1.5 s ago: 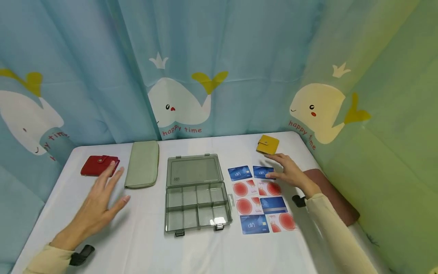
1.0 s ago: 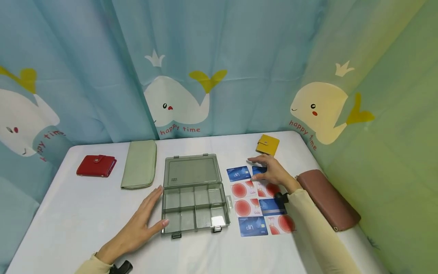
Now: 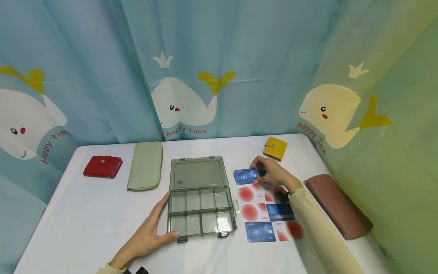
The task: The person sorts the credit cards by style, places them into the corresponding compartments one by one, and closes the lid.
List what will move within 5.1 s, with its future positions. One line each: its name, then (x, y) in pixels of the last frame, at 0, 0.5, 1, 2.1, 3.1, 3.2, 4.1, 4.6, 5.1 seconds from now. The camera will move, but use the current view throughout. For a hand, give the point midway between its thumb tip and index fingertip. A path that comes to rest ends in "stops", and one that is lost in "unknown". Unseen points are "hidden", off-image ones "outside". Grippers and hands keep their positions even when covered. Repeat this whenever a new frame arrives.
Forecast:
blue VIP card: (246, 177) (247, 177) (247, 176) (210, 181) (189, 194) (189, 195) (186, 199) stops
right hand: (261, 175) (260, 177) (261, 175) (226, 183) (205, 195) (204, 195) (202, 200) stops

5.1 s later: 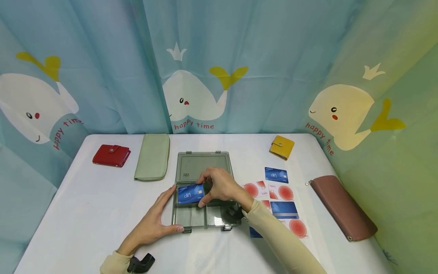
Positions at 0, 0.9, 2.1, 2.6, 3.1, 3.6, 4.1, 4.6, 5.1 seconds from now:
right hand: (206, 196) (206, 196) (285, 168) (293, 172) (292, 176) stops

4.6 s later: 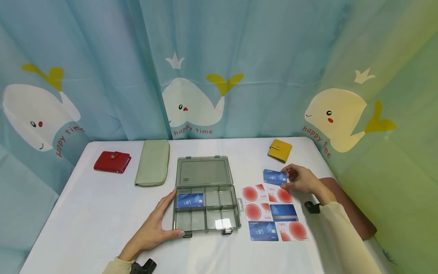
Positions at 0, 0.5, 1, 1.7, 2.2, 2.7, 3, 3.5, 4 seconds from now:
blue VIP card: (275, 177) (275, 178) (273, 175) (254, 179) (238, 186) (229, 190) (224, 192) (220, 195) (219, 196)
right hand: (290, 179) (289, 181) (290, 177) (271, 180) (255, 186) (245, 190) (240, 193) (235, 195) (234, 196)

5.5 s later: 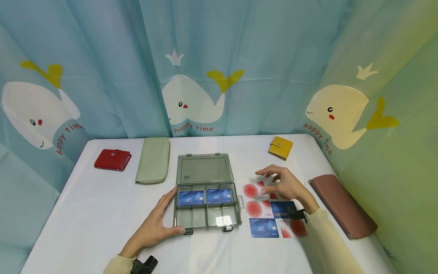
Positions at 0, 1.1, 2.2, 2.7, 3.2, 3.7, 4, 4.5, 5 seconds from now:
white card with red circle: (255, 190) (255, 190) (255, 189) (254, 184) (241, 188) (221, 196) (211, 204) (201, 210) (196, 212)
right hand: (267, 183) (269, 189) (269, 189) (269, 185) (258, 188) (237, 197) (228, 204) (217, 210) (211, 212)

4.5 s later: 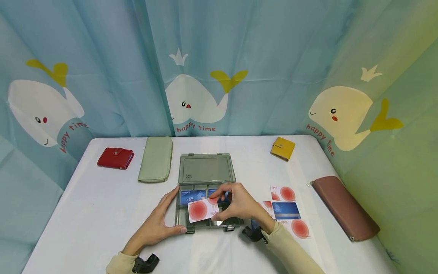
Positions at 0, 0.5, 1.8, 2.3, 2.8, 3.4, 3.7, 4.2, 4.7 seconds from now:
white card with red circle: (203, 209) (198, 211) (196, 216) stops
right hand: (219, 210) (213, 212) (210, 218) (211, 217) (259, 192) (295, 190) (295, 193) stops

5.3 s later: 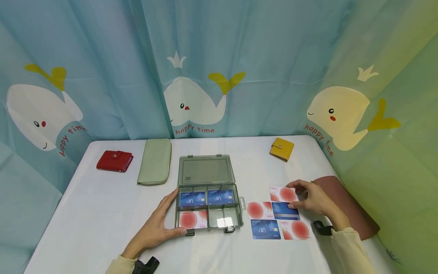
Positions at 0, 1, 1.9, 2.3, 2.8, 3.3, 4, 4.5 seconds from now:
white card with red circle: (283, 194) (262, 197) (233, 214) (225, 217) stops
right hand: (296, 196) (277, 198) (247, 215) (239, 219) (239, 216) (239, 218) (279, 202) (291, 207)

